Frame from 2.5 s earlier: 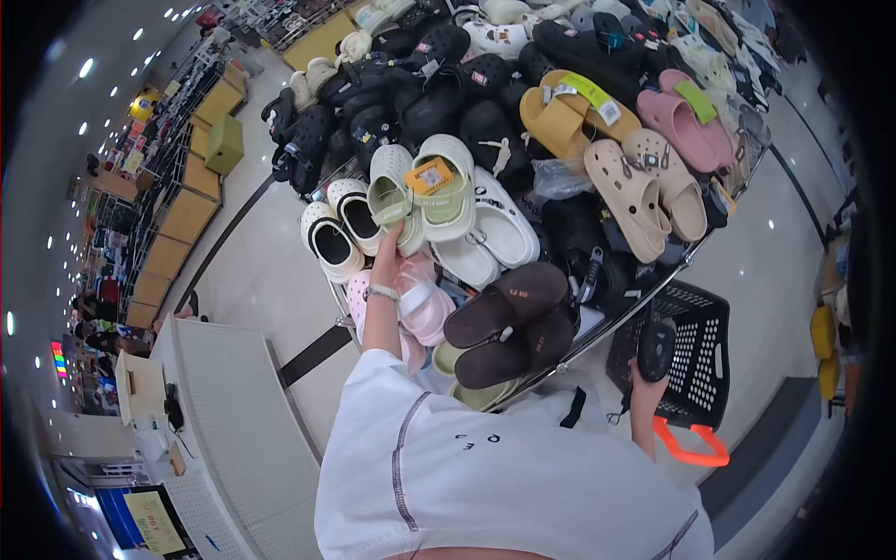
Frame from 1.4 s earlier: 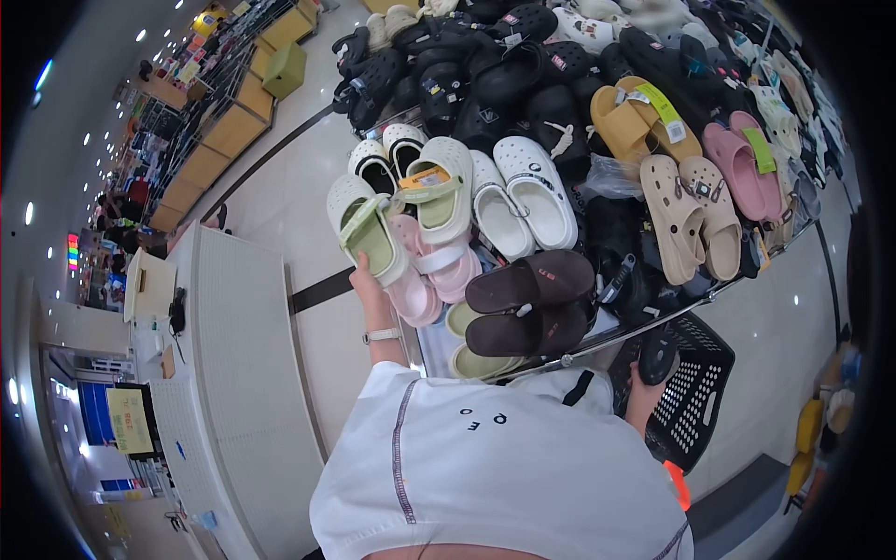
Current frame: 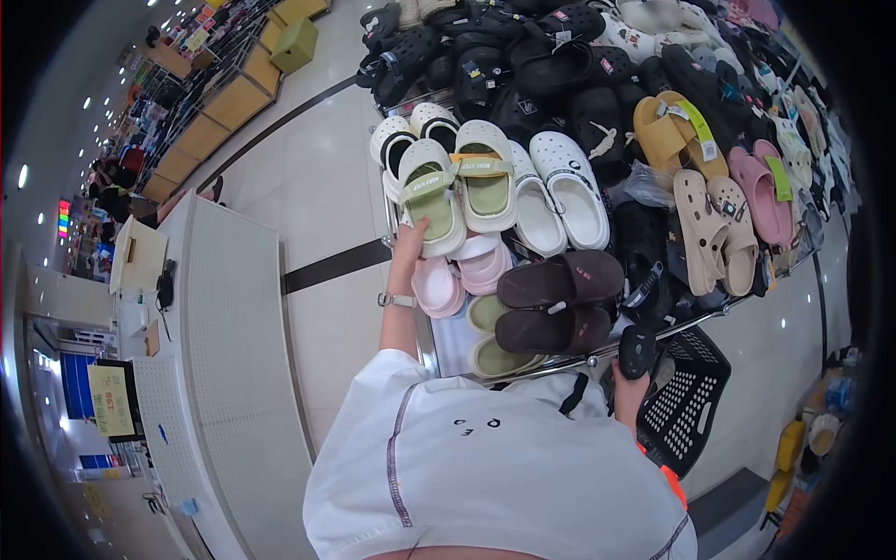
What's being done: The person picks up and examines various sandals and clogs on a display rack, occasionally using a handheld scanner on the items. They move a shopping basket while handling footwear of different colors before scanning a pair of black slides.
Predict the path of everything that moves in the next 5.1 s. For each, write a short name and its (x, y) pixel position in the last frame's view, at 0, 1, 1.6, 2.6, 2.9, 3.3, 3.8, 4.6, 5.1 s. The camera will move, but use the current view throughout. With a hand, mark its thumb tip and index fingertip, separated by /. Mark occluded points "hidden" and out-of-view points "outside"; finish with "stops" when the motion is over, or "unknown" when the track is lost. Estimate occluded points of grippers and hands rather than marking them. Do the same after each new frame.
white and green clogs pair: (456, 185) (448, 186) stops
beige clogs pair with brown insoles: hidden hidden hidden (661, 380) (661, 380) (661, 380) (661, 380) (661, 380) (642, 379)
black handheld scanner: (636, 351) (642, 348) (642, 352) (650, 361) (653, 367) (678, 446) (673, 470) (665, 523) (645, 551)
left hand: (426, 218)/(418, 227) (408, 213)/(386, 208) (508, 198)/(492, 194) (528, 214)/(511, 180) (519, 216)/(509, 182) (532, 228)/(524, 200) (643, 357)/(656, 339) (657, 401)/(662, 393) (617, 377)/(624, 365)
right hand: (615, 362)/(621, 362) (619, 362)/(630, 357) (621, 363)/(629, 363) (628, 371)/(635, 372) (636, 378)/(645, 378) (666, 444)/(675, 446) (661, 470)/(661, 477) (667, 506)/(663, 519) (639, 534)/(636, 546)

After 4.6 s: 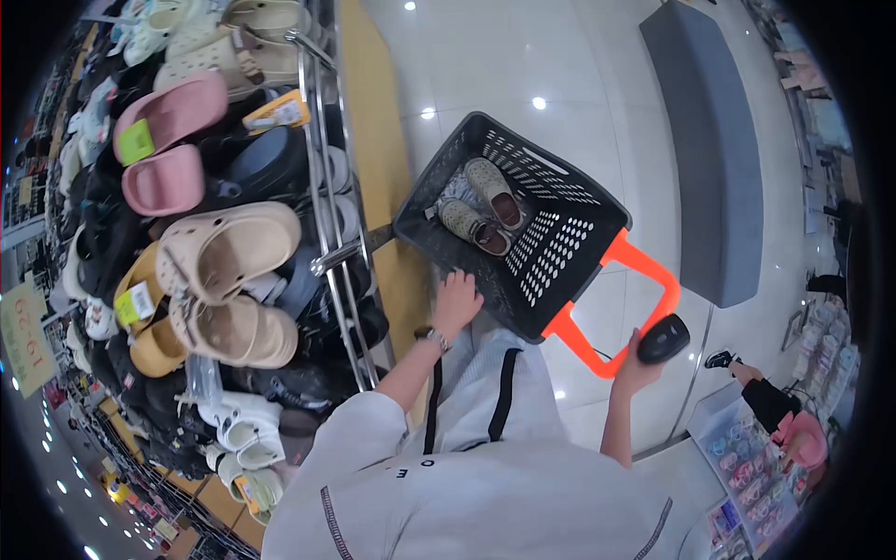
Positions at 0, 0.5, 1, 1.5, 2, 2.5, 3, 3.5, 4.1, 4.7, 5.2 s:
beige clogs pair with brown insoles: (484, 210) (483, 209) (483, 210) (476, 286) (300, 555) (310, 506) (316, 472) (323, 455) (329, 455) (313, 498) (293, 492)
black handheld scanner: (662, 340) (684, 378) (679, 361) (670, 336) (621, 310) (357, 478) (383, 393) (379, 352) (364, 326) (250, 456) (269, 438)
left hand: (479, 298)/(472, 282) (474, 244)/(462, 231) (472, 215)/(470, 212) (419, 315)/(419, 299) (273, 546)/(258, 539) (286, 506)/(274, 504) (299, 497)/(282, 500) (316, 493)/(293, 491) (336, 504)/(310, 501) (356, 505)/(333, 507) (312, 508)/(288, 508)
right hand: (637, 333)/(655, 336) (659, 362)/(673, 371) (649, 349)/(666, 353) (646, 332)/(666, 333) (597, 336)/(614, 313) (387, 495)/(376, 479) (382, 421)/(384, 389) (384, 373)/(392, 367) (379, 366)/(367, 323) (282, 472)/(248, 448) (293, 450)/(265, 435)

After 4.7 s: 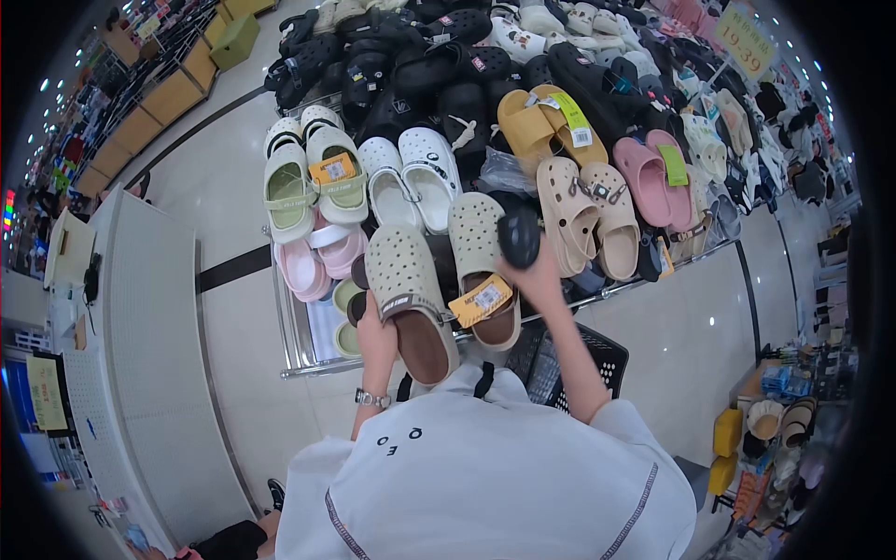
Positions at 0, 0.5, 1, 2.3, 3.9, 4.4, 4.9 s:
beige clogs pair with brown insoles: (445, 287) (453, 266) (476, 211) (492, 212) (499, 209) stops
black shopping basket with orange handle: (581, 371) (581, 371) (581, 371) (581, 371) (600, 409) (592, 395) (645, 358)
black handheld scanner: (519, 237) (526, 257) (532, 188) (524, 318) (551, 346) (557, 338) (624, 281)
left hand: (384, 321)/(368, 291) (392, 273)/(380, 239) (443, 197)/(436, 163) (462, 203)/(454, 163) (557, 385)/(556, 377) (566, 375)/(566, 365) (629, 317)/(630, 308)
right hand: (501, 265)/(525, 236) (510, 276)/(530, 254) (528, 210)/(543, 201) (516, 338)/(526, 321) (530, 485)/(542, 486) (530, 482)/(533, 486) (591, 442)/(597, 450)

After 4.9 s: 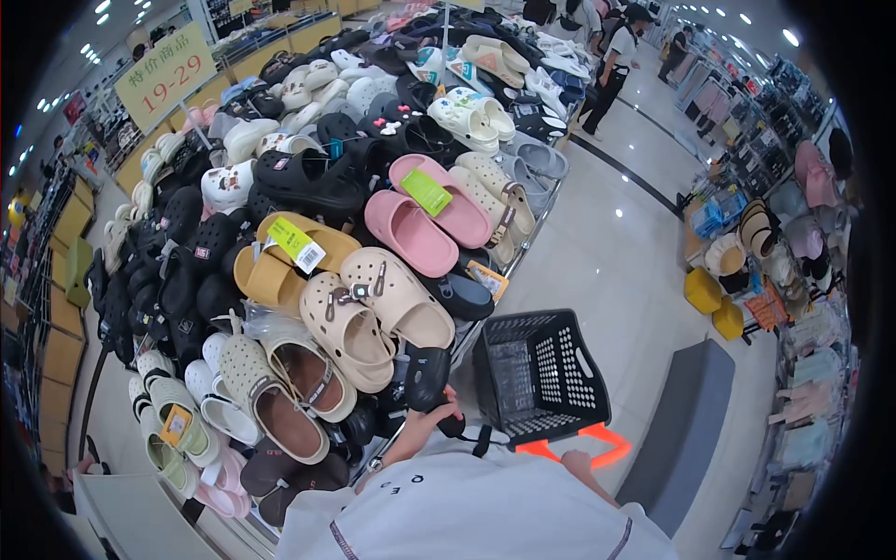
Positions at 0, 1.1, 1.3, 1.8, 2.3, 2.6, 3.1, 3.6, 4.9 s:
black shopping basket with orange handle: (538, 378) (579, 255) (580, 250) (584, 221) (591, 180) (592, 171) (594, 148) (598, 136) (605, 118)
black handheld scanner: (426, 378) (463, 311) (469, 309) (505, 276) (537, 195) (532, 179) (555, 138) (570, 120) (576, 80)
left hand: (453, 409)/(451, 397) (500, 306)/(487, 302) (505, 304)/(493, 301) (537, 269)/(522, 267) (558, 188)/(550, 191) (552, 175)/(547, 178) (573, 138)/(567, 140) (585, 120)/(580, 122) (587, 84)/(583, 83)
right hand: (549, 469)/(563, 466) (575, 274)/(587, 276) (582, 262)/(593, 263) (591, 231)/(600, 233) (596, 190)/(605, 195) (596, 173)/(604, 177) (593, 147)/(600, 152) (590, 130)/(597, 136) (598, 110)/(602, 113)

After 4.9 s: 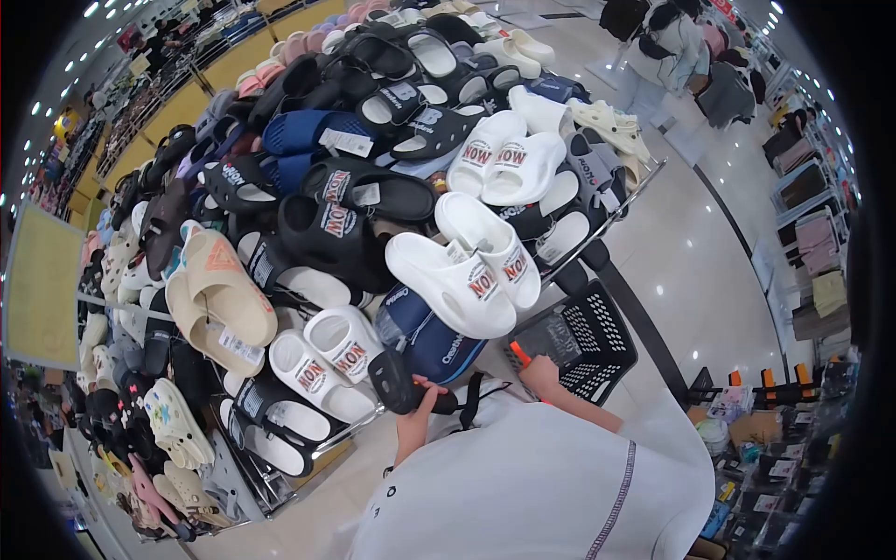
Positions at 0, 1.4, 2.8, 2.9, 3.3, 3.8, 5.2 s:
black shopping basket with orange handle: (571, 343) (653, 267) (685, 219) stops
black handheld scanner: (393, 381) (572, 262) (636, 198) (640, 192) (625, 164) (645, 162) (656, 182)
left hand: (434, 391)/(424, 382) (601, 272)/(593, 264) (644, 215)/(646, 219) (649, 209)/(650, 211) (652, 171)/(647, 176) (656, 181)/(643, 163) (601, 161)/(589, 151)
right hand: (522, 370)/(533, 371) (639, 282)/(647, 286) (623, 241)/(588, 256) (623, 237)/(593, 249) (646, 186)/(629, 190) (647, 174)/(636, 167) (655, 194)/(653, 192)

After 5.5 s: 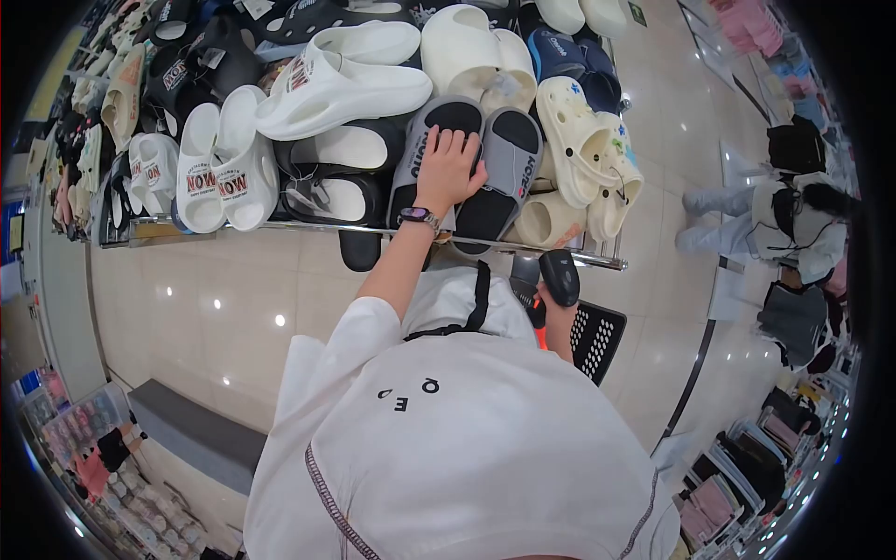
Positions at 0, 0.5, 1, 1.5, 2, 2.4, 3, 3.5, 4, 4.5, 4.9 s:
black handheld scanner: (560, 277) (559, 281) (573, 292) (578, 314) (570, 304) (566, 299) (560, 306) (560, 321) (565, 321) (571, 329) (578, 326)
cream clogs pair with star charms: (588, 151) (588, 151) (588, 151) (592, 156) (592, 173) (585, 175) (606, 152) (590, 146) (586, 158) stops
left hand: (480, 164)/(473, 139) (480, 165)/(476, 140) (596, 200)/(601, 156) (623, 163)/(614, 138) (626, 219)/(622, 165) (625, 193)/(616, 162) (613, 150)/(619, 128) (614, 148)/(622, 138) (600, 153)/(591, 124) (612, 159)/(607, 132) (615, 175)/(612, 153)
right hand: (540, 287)/(545, 282) (538, 296)/(542, 291) (554, 302)/(558, 298) (559, 318)/(565, 317) (550, 314)/(555, 308) (545, 309)/(554, 304) (542, 319)/(553, 310) (541, 329)/(555, 320) (547, 325)/(559, 325) (550, 330)/(561, 329) (557, 325)/(565, 322)

